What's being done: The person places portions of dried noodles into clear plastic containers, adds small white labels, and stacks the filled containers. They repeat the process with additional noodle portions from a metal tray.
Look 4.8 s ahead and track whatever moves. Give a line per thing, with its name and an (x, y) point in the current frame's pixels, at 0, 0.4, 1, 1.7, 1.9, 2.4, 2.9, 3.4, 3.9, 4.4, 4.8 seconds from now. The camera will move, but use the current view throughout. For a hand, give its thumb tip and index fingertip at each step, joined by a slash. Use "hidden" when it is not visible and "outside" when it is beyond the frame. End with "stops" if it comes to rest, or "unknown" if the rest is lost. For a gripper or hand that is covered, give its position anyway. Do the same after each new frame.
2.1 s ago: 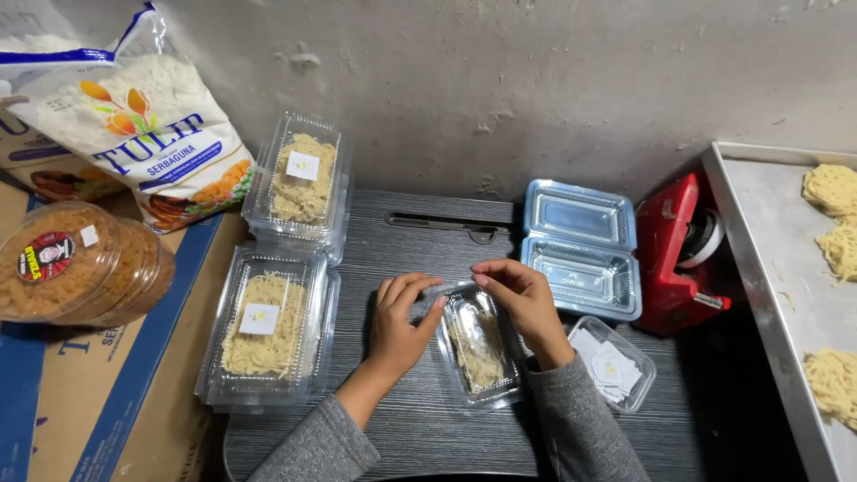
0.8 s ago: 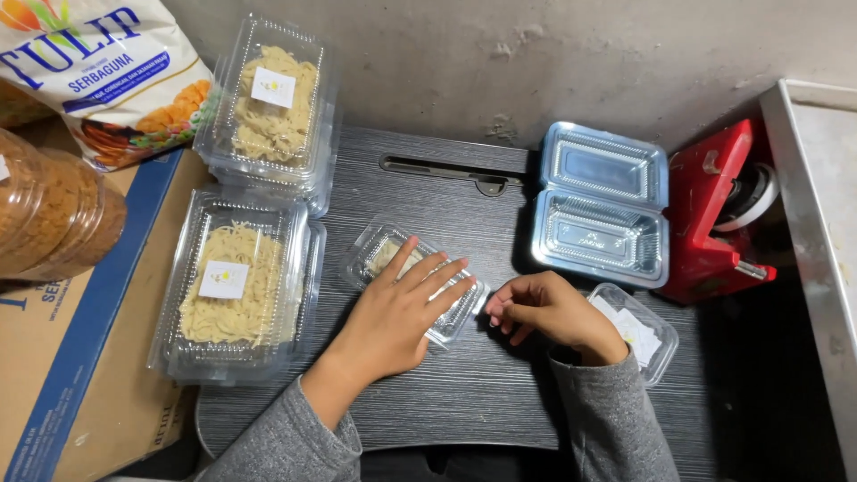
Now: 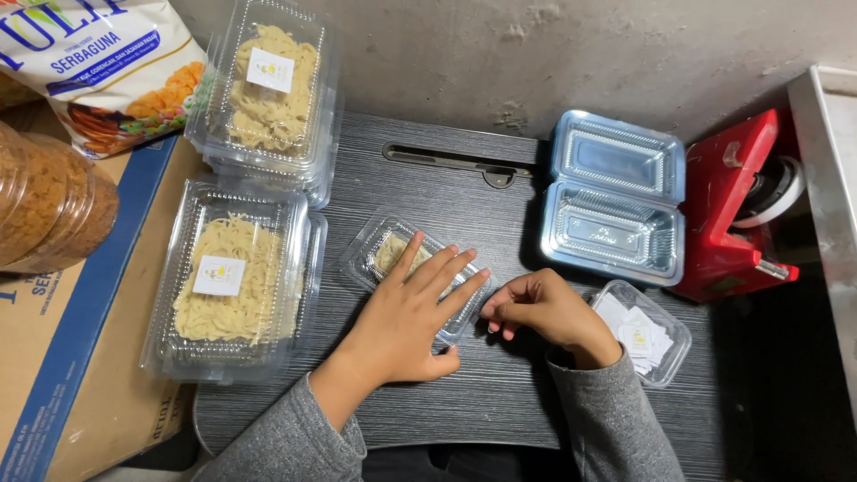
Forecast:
piece of clear tape: hidden hidden hidden (486, 300) (487, 301) (492, 300) hidden hidden hidden hidden (487, 279)
left hand: (450, 351)/(487, 273) (449, 352)/(485, 273) (447, 351)/(487, 274) (445, 348)/(486, 272) (445, 348)/(487, 273) (453, 351)/(490, 278) (454, 350)/(489, 277) (454, 352)/(489, 277) (452, 349)/(486, 275) (453, 345)/(487, 272) (470, 324)/(482, 258)
right hand: (490, 315)/(484, 316) (489, 315)/(484, 316) (484, 314)/(480, 318) (490, 315)/(485, 317) (490, 314)/(486, 319) (496, 309)/(489, 319) (491, 322)/(484, 321) (494, 321)/(483, 314) (493, 326)/(482, 303) (490, 330)/(477, 297) (496, 327)/(478, 268)

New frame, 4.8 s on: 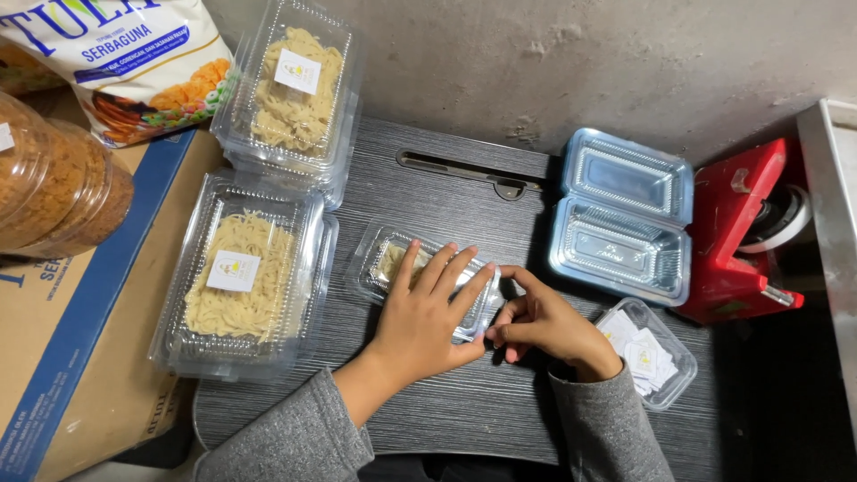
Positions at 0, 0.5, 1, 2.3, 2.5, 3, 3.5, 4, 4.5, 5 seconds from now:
small clear clamshell container of noodles: (424, 278) (425, 280) (424, 279) (426, 279) (426, 278) (443, 287) (461, 290) (478, 293) (507, 351) (525, 368)
left hand: (476, 333)/(493, 267) (477, 328)/(494, 266) (479, 328)/(493, 266) (480, 335)/(498, 271) (485, 338)/(498, 271) (462, 301)/(456, 224) (461, 289)/(451, 230) (455, 342)/(504, 273) (495, 394)/(520, 321) (506, 394)/(519, 335)
right hand: (501, 337)/(486, 278) (514, 309)/(499, 313) (507, 301)/(493, 304) (496, 305)/(493, 312) (502, 290)/(492, 290) (492, 296)/(491, 315) (502, 294)/(506, 302) (546, 268)/(540, 260) (626, 440)/(612, 427) (681, 433)/(684, 414)

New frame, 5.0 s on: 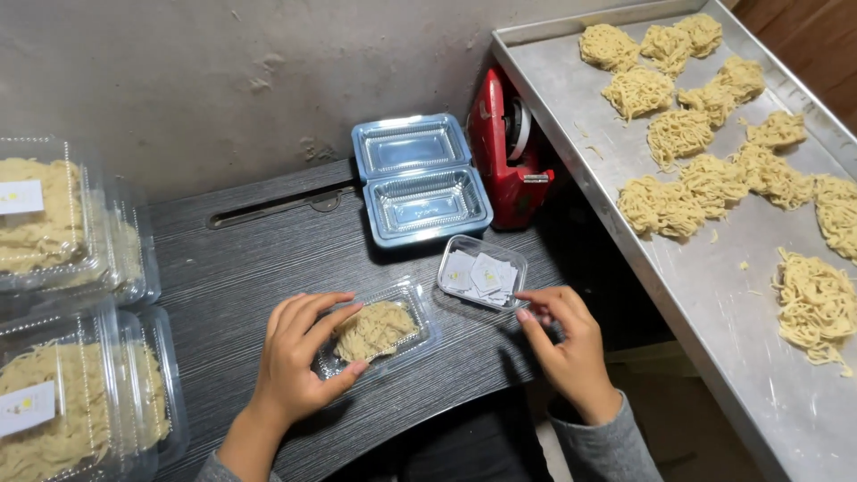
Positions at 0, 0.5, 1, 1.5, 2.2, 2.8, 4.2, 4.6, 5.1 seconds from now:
small white paper label: hidden hidden hidden hidden (496, 277) (460, 287) (363, 327) stops
left hand: (367, 362)/(358, 309) (361, 357)/(352, 311) (361, 353)/(351, 313) (361, 350)/(350, 313) (360, 349)/(350, 314) (348, 342)/(349, 310) (348, 333)/(346, 322) (351, 332)/(350, 319) (352, 332)/(353, 317)
right hand: (521, 312)/(517, 297) (466, 288)/(475, 284) (493, 289)/(501, 278) (489, 294)/(491, 273) (514, 272)/(521, 266) (456, 295)/(464, 288) (532, 186)/(539, 175) (532, 179)/(531, 176) (535, 171)/(535, 176)

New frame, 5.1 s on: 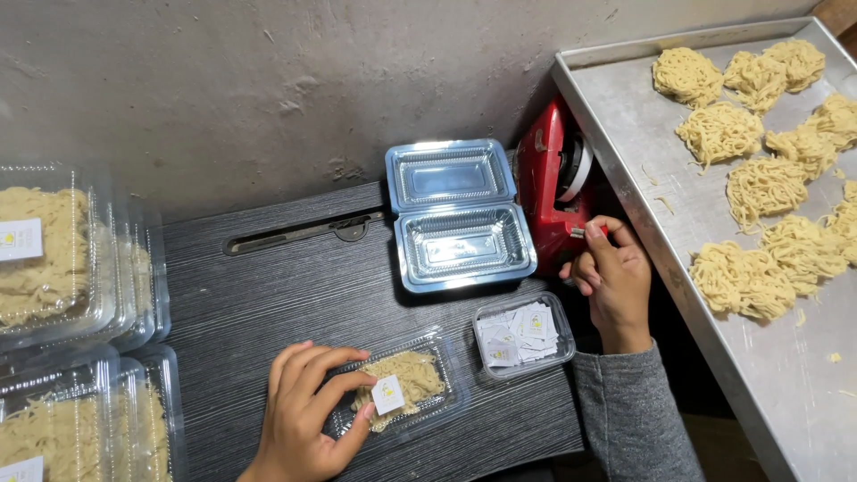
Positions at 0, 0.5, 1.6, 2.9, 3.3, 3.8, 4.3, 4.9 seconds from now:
piece of clear tape: hidden hidden (581, 238) (592, 239) (589, 240) (578, 242) (473, 321) (404, 378)
right hand: (590, 225)/(588, 229) (604, 244)/(600, 249) (579, 240)/(582, 262) (594, 240)/(589, 268) (589, 244)/(588, 268) (577, 243)/(578, 260) (478, 321)/(482, 317) (413, 376)/(422, 386)

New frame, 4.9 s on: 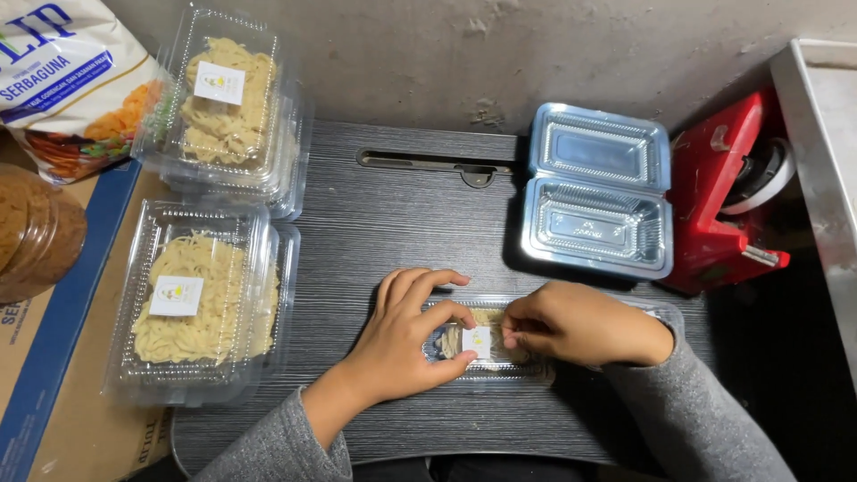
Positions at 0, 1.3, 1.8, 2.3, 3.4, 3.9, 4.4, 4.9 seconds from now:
left hand: (473, 354)/(468, 329) (473, 352)/(465, 328) (473, 351)/(465, 327) (471, 349)/(464, 327) (471, 349)/(463, 327) (473, 350)/(468, 344) (484, 359)/(476, 351) (488, 360)/(477, 349)
right hand: (511, 338)/(516, 351) (501, 346)/(510, 344) (506, 344)/(514, 346) (492, 343)/(509, 342) (487, 343)/(509, 345) (488, 340)/(515, 339) (488, 340)/(510, 339) (496, 316)/(534, 338)

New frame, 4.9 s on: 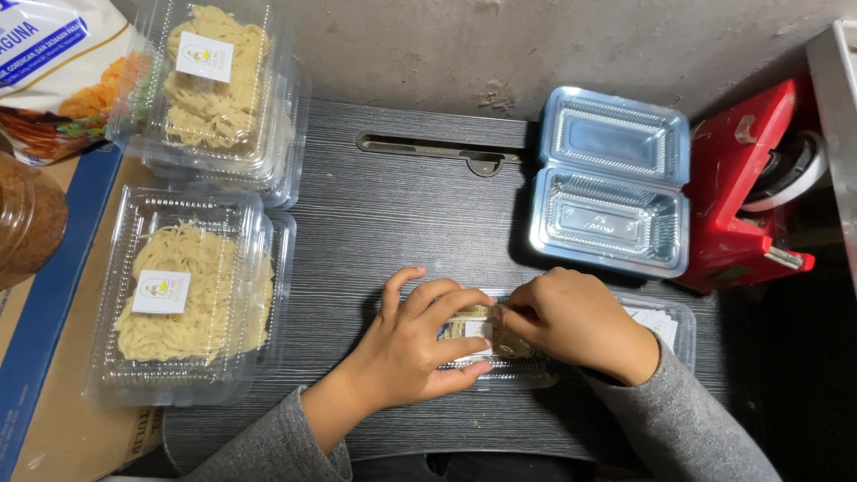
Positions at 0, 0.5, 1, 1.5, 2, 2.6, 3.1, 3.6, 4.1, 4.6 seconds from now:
right hand: (500, 313)/(539, 337) (508, 310)/(542, 346) (503, 336)/(523, 333) (504, 333)/(545, 334) (522, 332)/(563, 338) (735, 297)/(749, 260) (800, 260)/(771, 256) (794, 249)/(778, 252) (772, 273)/(759, 279) (765, 265)/(760, 284)

